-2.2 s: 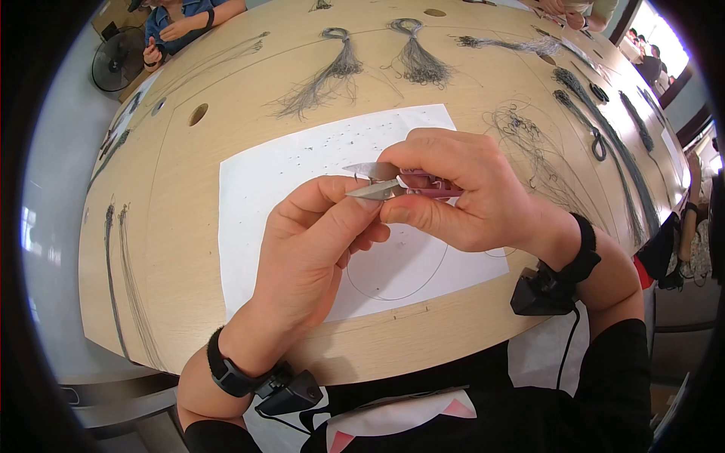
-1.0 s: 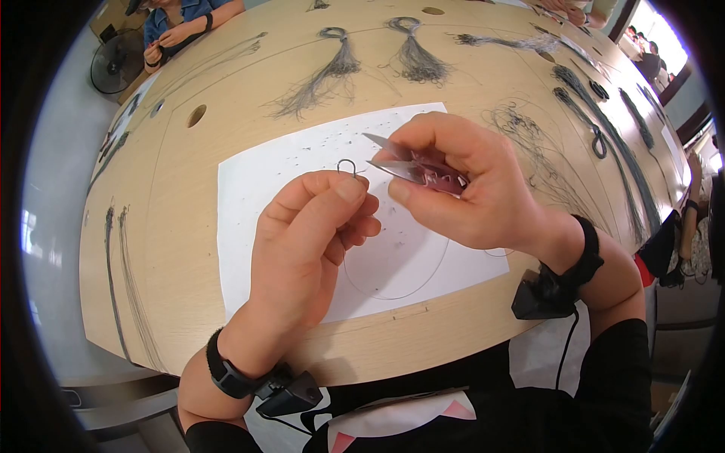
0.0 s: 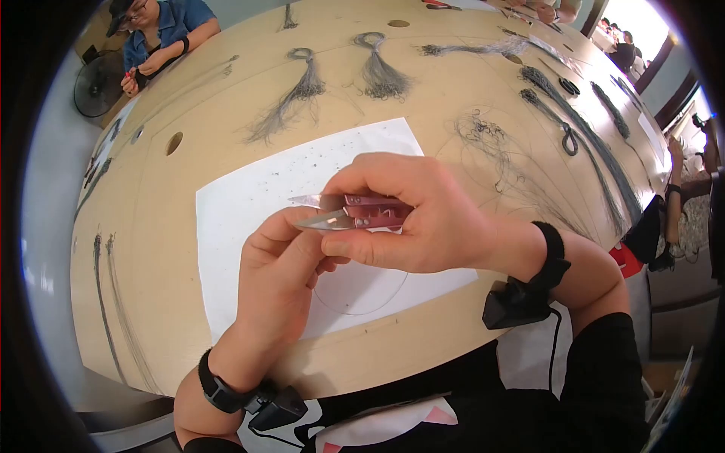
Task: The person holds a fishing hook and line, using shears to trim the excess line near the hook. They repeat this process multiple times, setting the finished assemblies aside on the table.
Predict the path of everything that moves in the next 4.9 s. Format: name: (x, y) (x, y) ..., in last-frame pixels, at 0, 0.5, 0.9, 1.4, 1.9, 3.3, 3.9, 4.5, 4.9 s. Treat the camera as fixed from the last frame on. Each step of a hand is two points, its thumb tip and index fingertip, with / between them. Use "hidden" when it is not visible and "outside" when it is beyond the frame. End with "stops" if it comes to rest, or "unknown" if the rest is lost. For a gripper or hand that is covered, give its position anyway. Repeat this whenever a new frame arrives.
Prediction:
purple-handled thread shears: (349, 212) (361, 203) (360, 188) (351, 203) (351, 203) (370, 196) (356, 206) (349, 207) (355, 195)
fishing hook with line: (313, 212) (329, 212) (299, 196) (314, 201) (316, 202) (317, 209) (312, 208) (309, 209) (305, 203)
left hand: (316, 227)/(326, 217) (329, 231)/(335, 226) (290, 216)/(303, 207) (308, 218)/(324, 212) (306, 221)/(321, 210) (321, 229)/(331, 222) (311, 226)/(323, 214) (309, 223)/(322, 215) (308, 220)/(315, 219)
right hand: (339, 250)/(335, 204) (350, 228)/(345, 202) (348, 217)/(350, 180) (337, 231)/(343, 196) (338, 234)/(347, 199) (357, 216)/(348, 189) (351, 235)/(341, 196) (343, 232)/(340, 204) (344, 228)/(344, 193)

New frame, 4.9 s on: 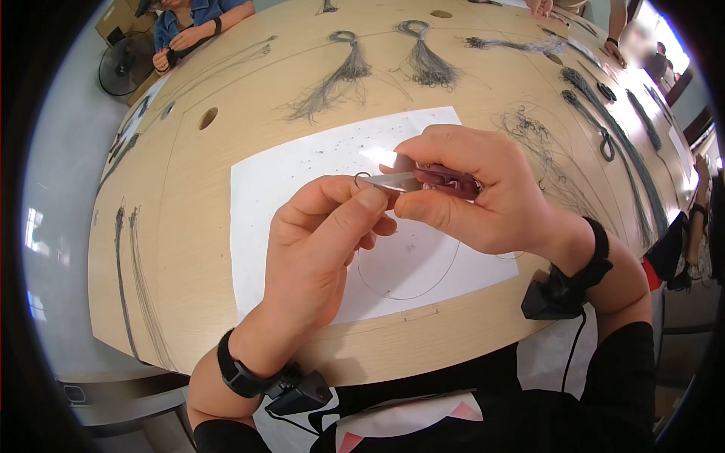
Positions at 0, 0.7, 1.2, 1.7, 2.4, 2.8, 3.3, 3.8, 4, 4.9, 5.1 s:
purple-handled thread shears: (419, 176) (409, 184) (423, 182) (424, 169) (410, 184) (417, 167) (432, 168) (414, 188) (412, 188) (424, 159) (429, 177)
fishing hook with line: (365, 179) (379, 191) (388, 199) (363, 177) (373, 181) (371, 182) (374, 183) (373, 188) (374, 187) (373, 183) (394, 200)
right hand: (406, 209)/(406, 173) (402, 212)/(401, 180) (412, 205)/(398, 164) (413, 194)/(409, 162) (403, 211)/(401, 179) (401, 207)/(401, 177) (411, 194)/(402, 160) (408, 219)/(403, 180) (406, 218)/(402, 180) (411, 195)/(405, 164) (415, 204)/(403, 169)

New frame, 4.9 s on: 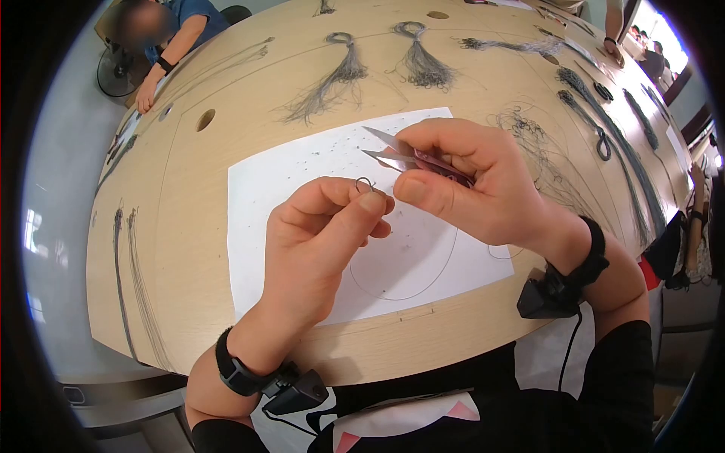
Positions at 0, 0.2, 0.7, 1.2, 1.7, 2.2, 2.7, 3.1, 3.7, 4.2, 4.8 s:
purple-handled thread shears: (417, 160) (422, 177) (410, 184) (406, 188) (410, 175) (416, 178) (415, 174) (410, 183) (408, 186) (406, 187) (424, 174)
fishing hook with line: (366, 183) (387, 200) (366, 186) (368, 187) (362, 183) (384, 201) (370, 190) (353, 176) (367, 185) (364, 185) (382, 197)
left hand: (371, 202)/(374, 201) (388, 215)/(391, 213) (363, 204)/(375, 205) (368, 207)/(382, 204) (366, 199)/(370, 199) (392, 219)/(395, 217) (374, 202)/(381, 204) (355, 194)/(366, 193) (363, 202)/(376, 195) (362, 203)/(374, 196) (382, 210)/(388, 208)
right hand: (403, 195)/(398, 165) (409, 204)/(396, 170) (404, 217)/(397, 180) (402, 212)/(400, 183) (403, 203)/(395, 179) (407, 203)/(394, 172) (403, 199)/(395, 170) (404, 217)/(399, 175) (397, 217)/(397, 180) (397, 213)/(395, 183) (405, 201)/(394, 168)

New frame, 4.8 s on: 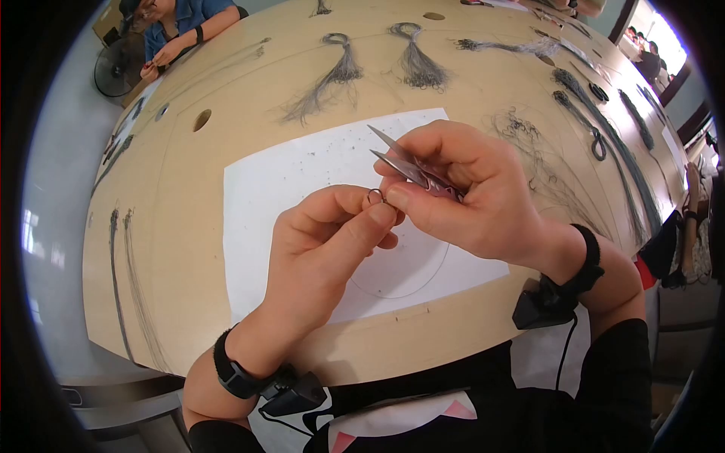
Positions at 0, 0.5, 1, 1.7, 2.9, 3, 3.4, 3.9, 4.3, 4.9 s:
purple-handled thread shears: (419, 173) (425, 171) (417, 171) (404, 186) (403, 185) (402, 185) (402, 181) (412, 179) (413, 175) (415, 185)
fishing hook with line: (377, 196) (383, 190) (359, 173) (368, 183) (362, 182) (361, 182) (359, 181) (378, 196) stops
left hand: (377, 209)/(384, 207) (381, 216)/(388, 207) (354, 195)/(370, 195) (365, 204)/(374, 196) (367, 205)/(369, 198) (367, 205)/(369, 198) (366, 202)/(362, 200) (381, 219)/(374, 215) (380, 220)/(372, 217) (385, 220)/(382, 211)
right hand: (400, 200)/(390, 167) (411, 190)/(402, 164) (408, 199)/(401, 160) (402, 211)/(395, 175) (396, 212)/(394, 175) (395, 211)/(393, 174) (398, 199)/(395, 170) (404, 201)/(393, 161) (403, 198)/(392, 158) (400, 205)/(393, 163)

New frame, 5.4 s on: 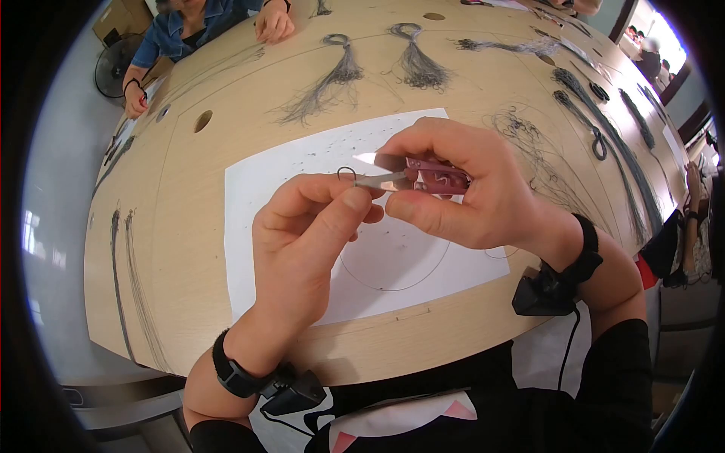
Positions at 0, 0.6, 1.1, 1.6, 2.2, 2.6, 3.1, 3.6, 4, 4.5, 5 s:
purple-handled thread shears: (410, 174) (402, 184) (402, 182) (399, 188) (411, 153) (416, 176) (409, 182) (405, 184) (406, 183) (411, 184) (416, 175)
fishing hook with line: (349, 174) (362, 181) (359, 187) (358, 184) (361, 186) (372, 190) (364, 184) (363, 185) (359, 184) (374, 198) (378, 199)
left hand: (351, 200)/(359, 195) (361, 205)/(366, 197) (363, 206)/(365, 200) (360, 207)/(364, 196) (366, 210)/(364, 202) (376, 218)/(377, 209) (364, 211)/(369, 201) (367, 213)/(371, 199) (364, 207)/(364, 195) (378, 219)/(376, 213) (382, 222)/(380, 215)
right hand: (401, 205)/(398, 159) (394, 209)/(388, 174) (394, 209)/(392, 175) (391, 216)/(388, 179) (399, 187)/(391, 144) (404, 198)/(393, 158) (401, 215)/(393, 176) (397, 209)/(395, 178) (399, 208)/(394, 177) (399, 210)/(383, 167) (401, 200)/(386, 162)

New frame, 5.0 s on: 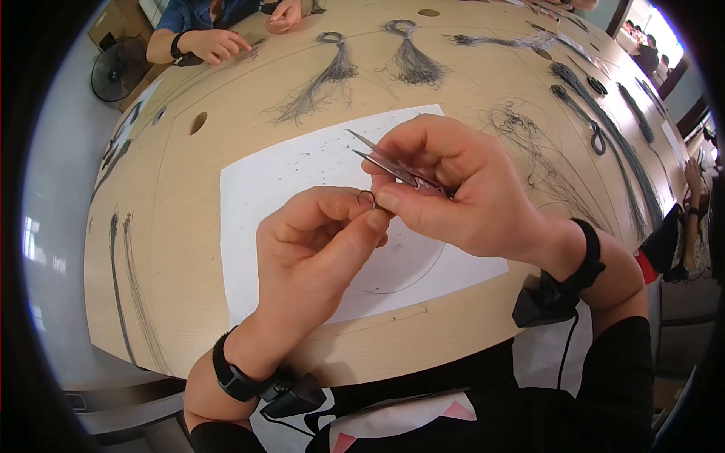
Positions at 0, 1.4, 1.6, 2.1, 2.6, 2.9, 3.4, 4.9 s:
purple-handled thread shears: (408, 173) (400, 173) (407, 164) (408, 178) (400, 188) (399, 186) (404, 179) (401, 187)
fishing hook with line: (369, 198) (349, 183) (354, 187) (356, 191) (357, 194) (353, 191) (356, 192) (362, 190)
left hand: (374, 222)/(372, 215) (355, 211)/(361, 204) (358, 212)/(360, 204) (359, 211)/(356, 215) (362, 209)/(359, 210) (364, 209)/(356, 208) (363, 216)/(360, 205) (351, 215)/(361, 210)
right hand: (393, 199)/(377, 161) (389, 202)/(386, 170) (391, 200)/(388, 162) (400, 210)/(395, 173) (392, 219)/(384, 180) (392, 213)/(388, 177) (388, 209)/(374, 164) (393, 223)/(384, 179)

